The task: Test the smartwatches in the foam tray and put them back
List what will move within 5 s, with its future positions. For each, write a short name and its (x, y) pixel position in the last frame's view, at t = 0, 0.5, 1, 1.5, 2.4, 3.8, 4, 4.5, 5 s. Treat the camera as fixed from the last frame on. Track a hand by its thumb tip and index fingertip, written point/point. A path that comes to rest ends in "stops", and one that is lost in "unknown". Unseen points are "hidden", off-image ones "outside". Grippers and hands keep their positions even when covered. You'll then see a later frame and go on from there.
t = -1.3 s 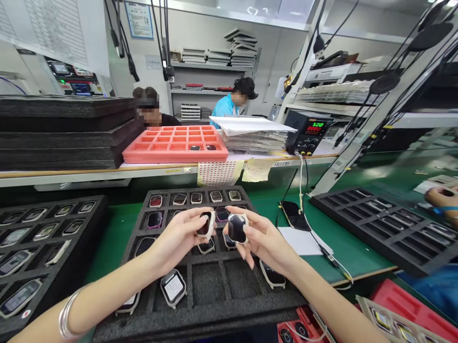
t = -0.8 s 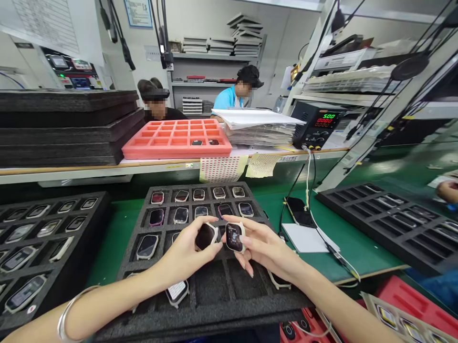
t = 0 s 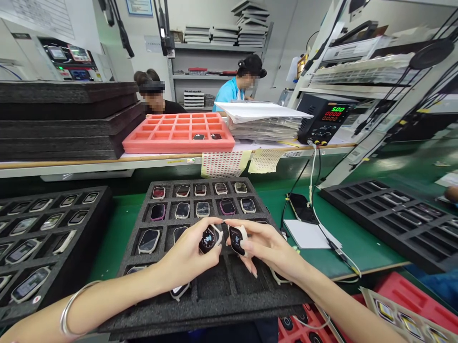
left hand: (219, 242)/(226, 222) (218, 244)/(226, 229) (218, 246)/(225, 224) (223, 245)/(221, 228) (220, 245)/(220, 225) (214, 251)/(221, 236) (213, 251)/(221, 238) (215, 250)/(221, 233) (220, 247)/(221, 227)

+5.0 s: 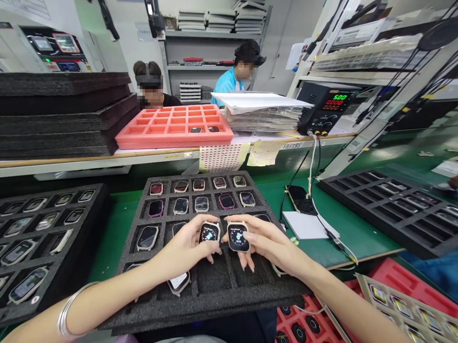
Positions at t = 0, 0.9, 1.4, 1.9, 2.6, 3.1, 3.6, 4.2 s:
silver smartwatch: (238, 236) (242, 238) (237, 243) (240, 246) (244, 250) (245, 250) (243, 242) (245, 238)
silver smartwatch: (209, 235) (211, 237) (205, 241) (204, 242) (205, 246) (203, 243) (209, 240) (213, 238)
left hand: (220, 242)/(220, 222) (216, 237)/(221, 223) (215, 249)/(221, 235) (213, 250)/(221, 235) (214, 251)/(220, 237) (212, 247)/(219, 232) (219, 249)/(222, 222) (213, 239)/(221, 224)
right hand: (243, 232)/(226, 219) (239, 233)/(228, 215) (241, 246)/(225, 230) (243, 250)/(225, 224) (249, 254)/(228, 233) (250, 252)/(228, 228) (252, 241)/(231, 219) (247, 234)/(231, 215)

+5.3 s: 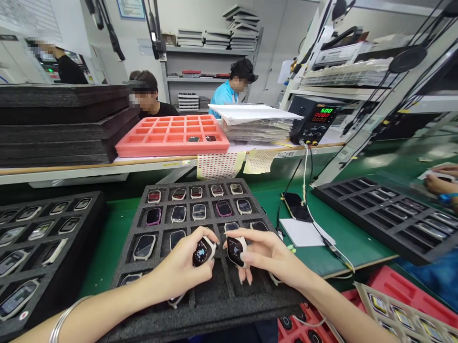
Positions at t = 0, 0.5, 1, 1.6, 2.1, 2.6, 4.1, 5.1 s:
silver smartwatch: (236, 251) (238, 250) (239, 249) (239, 254) (239, 258) (238, 254) (246, 272) (246, 272)
silver smartwatch: (203, 252) (208, 244) (205, 245) (202, 253) (194, 257) hidden (213, 257) (207, 276)
silver smartwatch: (276, 277) (276, 277) (276, 277) (276, 277) (276, 277) (276, 277) (276, 277) (277, 251)
left hand: (209, 262)/(218, 245) (216, 267)/(220, 235) (211, 262)/(217, 240) (205, 263)/(217, 247) (216, 263)/(213, 247) unknown

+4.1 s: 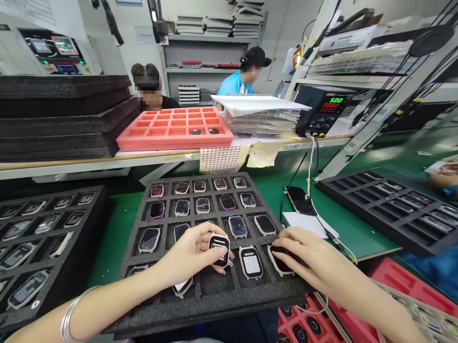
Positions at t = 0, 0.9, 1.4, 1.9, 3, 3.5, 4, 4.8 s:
silver smartwatch: (219, 251) (213, 267) stops
silver smartwatch: (281, 260) (287, 246) (260, 223) (228, 210) (218, 210) (220, 214) stops
silver smartwatch: (149, 239) (156, 236) hidden hidden (174, 224) (170, 226) (166, 225) (163, 224)
left hand: (231, 247)/(227, 239) (176, 248)/(175, 243) unknown
right hand: (278, 251)/(272, 253) (281, 237)/(274, 238) (266, 221)/(239, 202) (231, 208)/(215, 193) (227, 209)/(212, 195) (228, 213)/(213, 199) stops

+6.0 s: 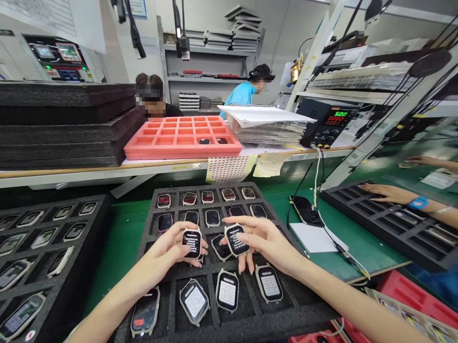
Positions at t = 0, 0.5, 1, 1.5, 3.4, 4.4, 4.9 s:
silver smartwatch: (237, 238) (251, 261) (300, 284) stops
silver smartwatch: (191, 244) (189, 247) (184, 248) (167, 243) hidden (161, 259) (161, 259)
silver smartwatch: (194, 253) (194, 253) (194, 253) (194, 253) (220, 244) (218, 236) (214, 244)
silver smartwatch: hidden (275, 236) (275, 236) (275, 237) (262, 236) (256, 234) (265, 240)
left hand: (191, 244)/(199, 228) (193, 249)/(197, 231) (193, 243)/(194, 234) (178, 253)/(177, 221) (227, 242)/(224, 224) (226, 240)/(227, 220) (221, 238)/(215, 218)
right hand: (236, 234)/(223, 220) (256, 282)/(237, 239) (305, 281)/(284, 254) (267, 236)/(265, 228) (267, 241)/(240, 214) (259, 232)/(238, 214) (269, 243)/(242, 220)

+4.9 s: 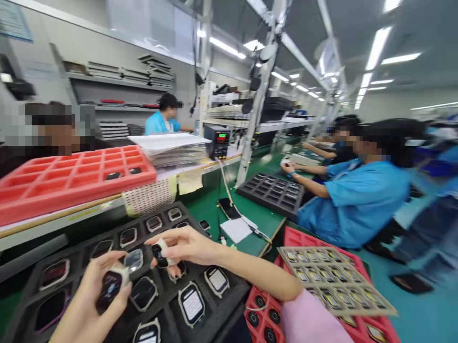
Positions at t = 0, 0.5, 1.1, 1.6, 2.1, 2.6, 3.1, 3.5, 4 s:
silver smartwatch: (112, 288) (115, 282) (122, 269) (115, 270) (113, 274) (112, 277) (110, 277) (110, 279) (107, 274)
silver smartwatch: (162, 253) (162, 251) (160, 247) (154, 247) (158, 250) stops
left hand: (128, 274)/(122, 253) (129, 267)/(129, 251) (126, 264)/(134, 247) (135, 272)/(135, 251) (131, 273)/(134, 253) (129, 279)/(134, 257) (127, 277)/(131, 255) (126, 277)/(132, 253) (126, 272)/(129, 248)
right hand: (166, 255)/(147, 242) (169, 249)/(148, 238) (157, 246)/(147, 234) (156, 248)/(145, 236) (159, 252)/(145, 237) (160, 253)/(146, 243) (160, 250)/(146, 240) (161, 247)/(148, 237) (162, 246)/(148, 236)

